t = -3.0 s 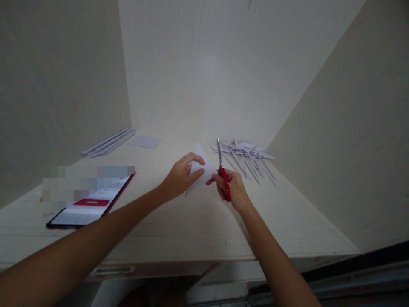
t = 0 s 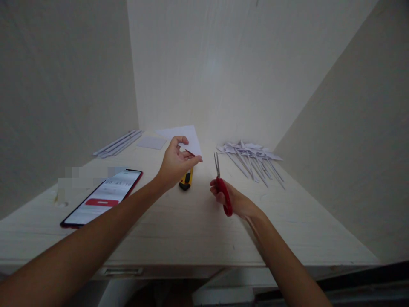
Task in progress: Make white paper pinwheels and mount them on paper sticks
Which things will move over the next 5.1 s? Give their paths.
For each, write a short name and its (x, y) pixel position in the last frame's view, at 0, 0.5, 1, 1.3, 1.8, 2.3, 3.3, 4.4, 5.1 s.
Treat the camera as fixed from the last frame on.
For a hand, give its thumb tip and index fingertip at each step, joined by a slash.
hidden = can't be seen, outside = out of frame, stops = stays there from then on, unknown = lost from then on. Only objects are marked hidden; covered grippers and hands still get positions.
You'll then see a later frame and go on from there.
red-handled scissors: (221, 183) (232, 173) (217, 184) (215, 186) stops
folded white paper triangle: (185, 138) (198, 148) (192, 142) (194, 143) (190, 142) (192, 143) (192, 144) (191, 142) (189, 141)
left hand: (201, 159)/(186, 144) (212, 174)/(202, 158) (206, 165)/(195, 150) (209, 168)/(196, 152) (209, 165)/(195, 151) (210, 167)/(196, 152) (209, 167)/(196, 152) (208, 163)/(198, 153) (207, 163)/(196, 152)
right hand: (211, 191)/(212, 187) (212, 176)/(222, 175) (218, 176)/(207, 188) (217, 179)/(206, 193) (212, 180)/(208, 196) (211, 181)/(207, 196) (211, 181)/(208, 197) (212, 182)/(208, 193) (223, 182)/(206, 196)

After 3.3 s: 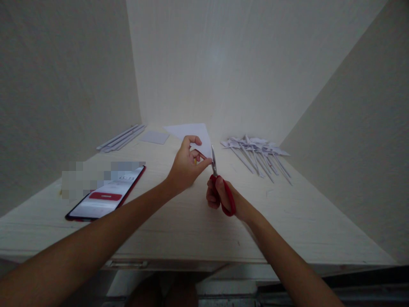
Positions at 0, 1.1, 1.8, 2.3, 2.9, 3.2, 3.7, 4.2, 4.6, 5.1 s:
right hand: (216, 175)/(213, 191) (217, 176)/(213, 188) (229, 176)/(211, 191) (226, 176)/(212, 193) (225, 176)/(211, 193) (227, 175)/(211, 192) (224, 175)/(210, 192) (221, 176)/(210, 192) (219, 175)/(213, 193) (217, 175)/(213, 193)

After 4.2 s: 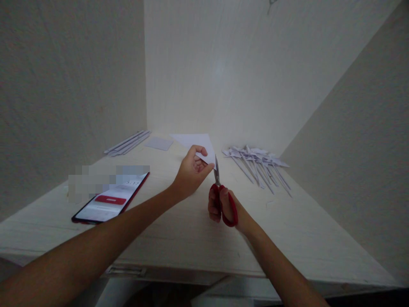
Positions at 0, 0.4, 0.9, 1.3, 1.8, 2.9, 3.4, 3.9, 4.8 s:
left hand: (216, 165)/(206, 156) (215, 165)/(205, 156) (216, 166)/(205, 156) (212, 161)/(206, 159) (211, 158)/(205, 157) (213, 166)/(209, 165) (212, 167)/(210, 166) stops
right hand: (223, 185)/(212, 200) (222, 185)/(214, 202) (219, 185)/(214, 202) (220, 186)/(215, 201) (232, 190)/(214, 199) (227, 186)/(213, 203) (229, 185)/(212, 202) (225, 188)/(212, 202) (220, 186)/(211, 203)

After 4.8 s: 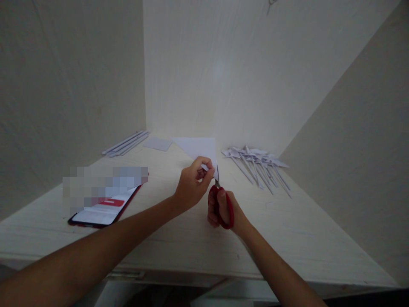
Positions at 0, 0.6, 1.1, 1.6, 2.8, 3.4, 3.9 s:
red-handled scissors: (219, 192) (232, 187) (236, 193) stops
folded white paper triangle: (201, 149) (205, 148) (217, 165) (223, 179) (220, 185) (222, 182) (232, 178)
left hand: (214, 170)/(210, 170) (213, 171)/(209, 170) (221, 189)/(218, 179) (217, 181)/(218, 174) (222, 185)/(221, 193) (217, 186)/(220, 189) (226, 185)/(229, 188)
right hand: (219, 187)/(211, 204) (233, 190)/(235, 191) (235, 171)/(226, 176) (221, 180)/(221, 191) (227, 184)/(219, 179) (222, 181)/(218, 179) (234, 174)/(231, 176)

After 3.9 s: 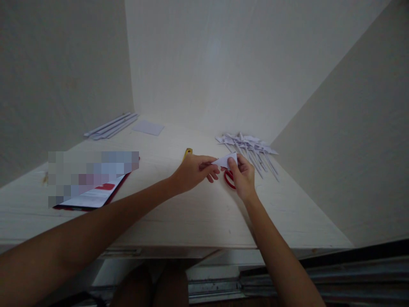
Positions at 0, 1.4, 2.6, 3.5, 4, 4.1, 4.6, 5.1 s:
folded white paper triangle: (227, 161) (228, 162) (226, 167) (216, 171) (210, 172) (211, 171) (218, 169) (218, 171)
left hand: (220, 168)/(223, 171) (218, 169)/(223, 164) (217, 168)/(222, 170) (209, 168)/(210, 173) (200, 171)/(199, 176) (202, 168)/(200, 173) (210, 167)/(212, 171) (212, 169)/(214, 172)
right hand: (228, 158)/(226, 160) (229, 159)/(226, 160) (232, 161)/(228, 159) (223, 171)/(223, 168) (218, 173)/(218, 173) (219, 170)/(220, 170) (221, 168)/(220, 163) (223, 167)/(223, 165)

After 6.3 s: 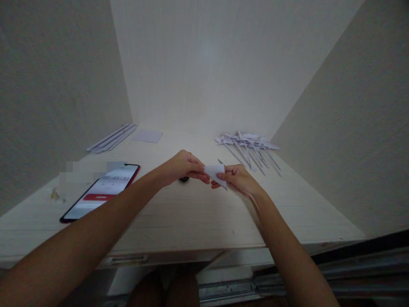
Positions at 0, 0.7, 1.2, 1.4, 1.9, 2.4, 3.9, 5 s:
folded white paper triangle: (215, 173) (213, 170) (213, 167) (211, 160) (212, 165) (203, 178) (216, 171) (211, 171)
left hand: (208, 171)/(207, 175) (204, 168)/(205, 171) (204, 164)/(204, 168) (199, 158)/(200, 161) (206, 165)/(204, 169) (212, 171)/(209, 178) (203, 157)/(202, 166) (219, 174)/(213, 185)
right hand: (216, 177)/(212, 177) (216, 183)/(219, 185) (217, 182)/(219, 179) (221, 186)/(218, 170) (217, 166)/(214, 172) (208, 178)/(206, 184) (224, 166)/(227, 176) (210, 166)/(208, 170)

